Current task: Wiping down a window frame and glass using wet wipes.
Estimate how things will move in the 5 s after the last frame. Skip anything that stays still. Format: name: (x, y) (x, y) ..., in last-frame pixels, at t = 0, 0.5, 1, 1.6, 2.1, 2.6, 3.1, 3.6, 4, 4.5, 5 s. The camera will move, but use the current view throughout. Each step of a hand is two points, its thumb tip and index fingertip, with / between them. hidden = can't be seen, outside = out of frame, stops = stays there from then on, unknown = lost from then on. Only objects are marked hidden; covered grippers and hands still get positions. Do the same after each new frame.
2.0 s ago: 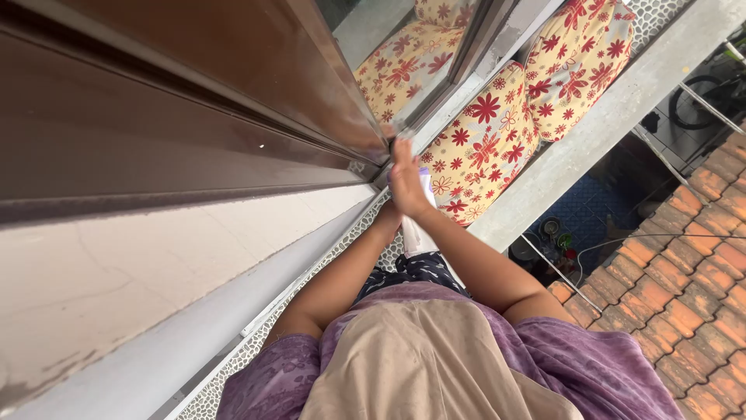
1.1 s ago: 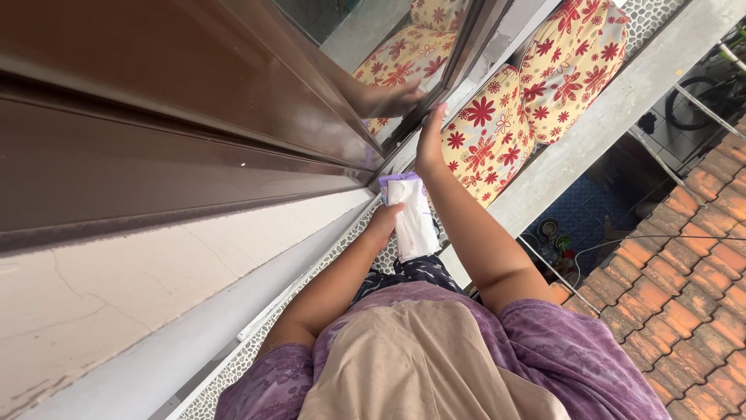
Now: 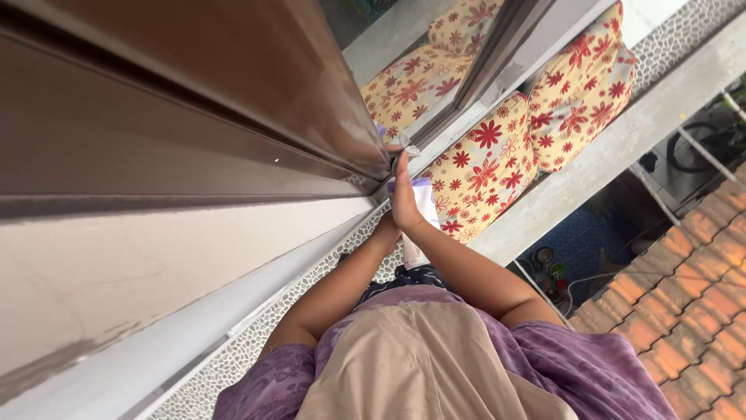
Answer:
purple and white wet wipes pack: (422, 217) (437, 222) (443, 218) (438, 217) (427, 219) (428, 220) (423, 246) (430, 242) (429, 238) (423, 237) (424, 234)
crumpled grayish wet wipe: (410, 152) (433, 139) (441, 153) (432, 156) (410, 156) (404, 150) (391, 158) (388, 155) (369, 138) (406, 109) (428, 129)
left hand: (402, 175)/(405, 156) (428, 199)/(432, 195) (434, 183)/(431, 168) (434, 186)/(424, 162) (406, 181)/(404, 160) (418, 196)/(420, 178) (417, 185)/(424, 168) (408, 191)/(416, 166) (383, 183)/(405, 174) (416, 197)/(420, 190) (412, 187)/(419, 177)
right hand: (404, 170)/(403, 151) (425, 181)/(427, 149) (434, 165)/(433, 150) (441, 160)/(421, 148) (408, 173)/(401, 151) (389, 220)/(394, 155) (382, 235)/(376, 164) (394, 241)/(371, 158) (390, 258)/(349, 147) (385, 219)/(388, 106) (408, 183)/(428, 126)

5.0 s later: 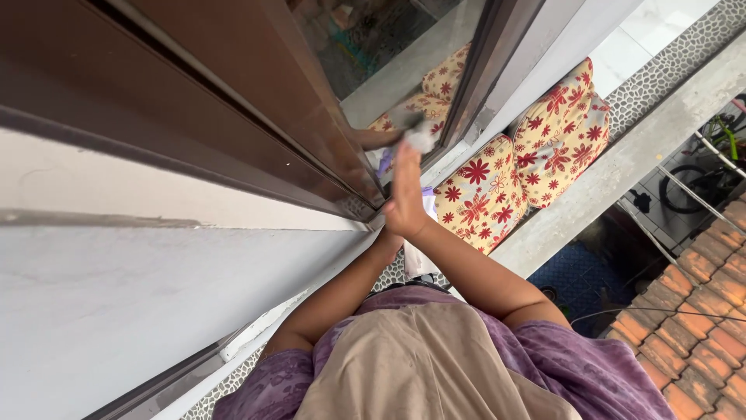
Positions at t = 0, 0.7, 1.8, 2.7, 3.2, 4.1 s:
purple and white wet wipes pack: (421, 249) (416, 239) (418, 233) (432, 225) (441, 235) (439, 225)
crumpled grayish wet wipe: (417, 140) (439, 149) (506, 95) (512, 31) (495, 47) (471, 69)
left hand: (406, 202)/(413, 193) (408, 222)/(414, 223) (413, 220)/(422, 218) (429, 210)/(438, 209) (437, 220)/(445, 223) (433, 213)/(441, 215)
right hand: (400, 192)/(418, 138) (439, 153)/(433, 144) (459, 161)/(491, 100) (434, 138)/(486, 43) outside (453, 106)/(460, 84)

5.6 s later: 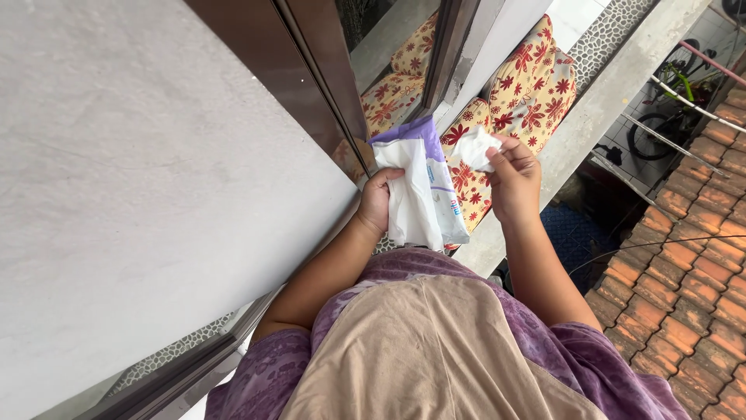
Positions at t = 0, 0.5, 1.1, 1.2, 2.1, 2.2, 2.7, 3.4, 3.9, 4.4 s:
purple and white wet wipes pack: (418, 187) (416, 207) (412, 207) (412, 206) (412, 204) (412, 206) (414, 220) (436, 209) (438, 218) (435, 229)
crumpled white wipe: (474, 149) (460, 64) (377, 123) (412, 87) (470, 19) (414, 63) (370, 132) (398, 91) (389, 149) (389, 179)
left hand: (398, 170)/(418, 162) (405, 191)/(416, 188) (403, 189)/(409, 184) (400, 189)/(403, 184) (403, 189)/(411, 186) (404, 190)/(412, 184) (411, 183)/(417, 171) (428, 192)/(438, 191) (430, 196)/(440, 196) (425, 196)/(437, 197)
right hand: (492, 149)/(492, 137) (474, 76)/(478, 70) (382, 114)/(387, 115) (417, 78)/(423, 91) (471, 27)/(470, 27) (429, 57)/(427, 67) (388, 113)/(388, 117) (406, 78)/(405, 95) (387, 133)/(403, 156) (401, 147)/(406, 168)

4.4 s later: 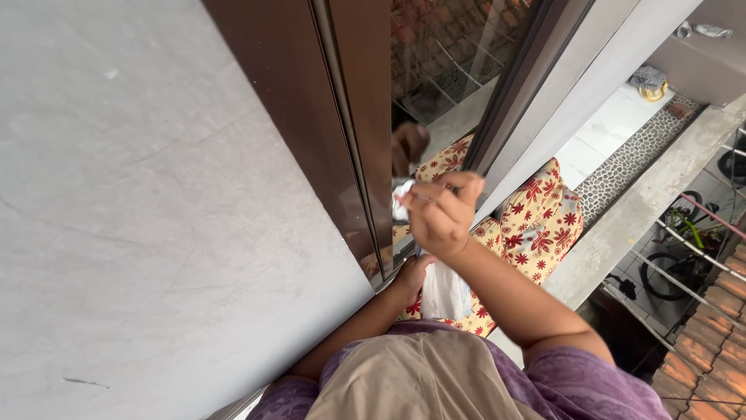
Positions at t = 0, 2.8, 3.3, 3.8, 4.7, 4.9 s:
crumpled white wipe: (402, 201) outside hidden hidden (428, 181) (440, 150)
right hand: (412, 177)/(416, 190) outside unknown

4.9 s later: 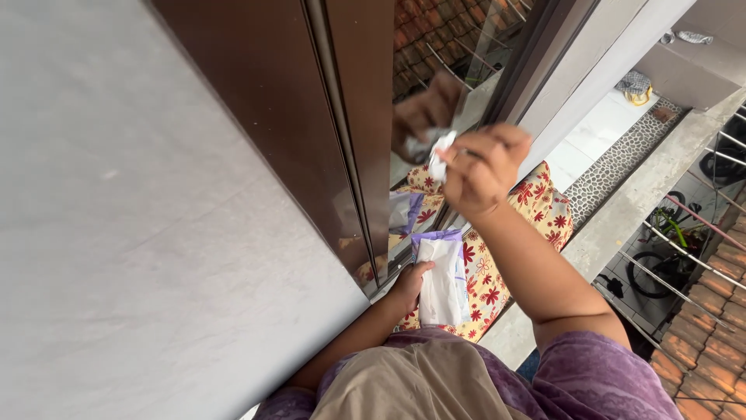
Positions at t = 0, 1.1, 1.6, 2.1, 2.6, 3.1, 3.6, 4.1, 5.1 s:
purple and white wet wipes pack: (441, 278) (439, 280) (440, 286) (434, 294) (444, 291) (447, 259) (438, 295) (432, 294) (473, 262)
crumpled white wipe: (441, 156) (428, 192) (436, 181) (418, 208) (394, 222) (381, 199) (451, 178) (465, 178) (442, 197)
left hand: (431, 262)/(443, 263) (431, 260)/(442, 261) (431, 265)/(443, 265) (429, 267)/(442, 269) (426, 253)/(439, 251) (429, 257)/(438, 253) (428, 262)/(437, 266) (434, 268)/(442, 271) (456, 241)/(464, 245)
right hand: (452, 143)/(447, 149) (435, 184)/(432, 185) (443, 172)/(442, 170) (422, 199)/(423, 202) (403, 215)/(404, 215) (391, 192)/(391, 189) (454, 180)/(456, 179) (467, 179)/(469, 179) (449, 194)/(453, 192)

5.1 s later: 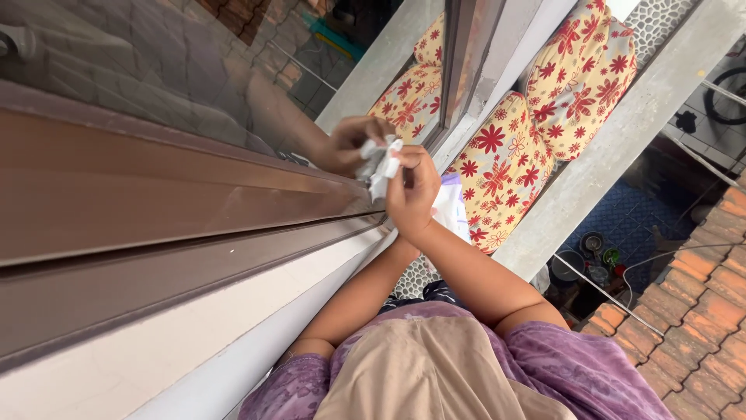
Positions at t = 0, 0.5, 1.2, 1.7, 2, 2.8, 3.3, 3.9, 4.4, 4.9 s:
purple and white wet wipes pack: (450, 210) (448, 212) (426, 210) (443, 216) (447, 225) (427, 248) (425, 249) (426, 240) (427, 239) (433, 237)
crumpled white wipe: (386, 168) (352, 180) (331, 202) (371, 166) (388, 170) (402, 178) (395, 181) (438, 134) (419, 130) (411, 125)
left hand: (427, 193)/(439, 193) (344, 215)/(358, 211) (313, 251)/(328, 242) (406, 204)/(414, 199) (425, 214)/(431, 209) (413, 233)/(421, 231) (410, 231)/(419, 230) (415, 228)/(425, 223) (415, 228)/(427, 222) (419, 225)/(434, 221)
right hand: (393, 161)/(395, 160) (360, 173)/(354, 172) (347, 196)/(337, 194) (376, 173)/(369, 164) (395, 176)/(391, 168) (409, 182)/(406, 176) (400, 181)/(402, 180) (440, 133)/(442, 129) (424, 132)/(425, 135) (421, 122)/(415, 125)

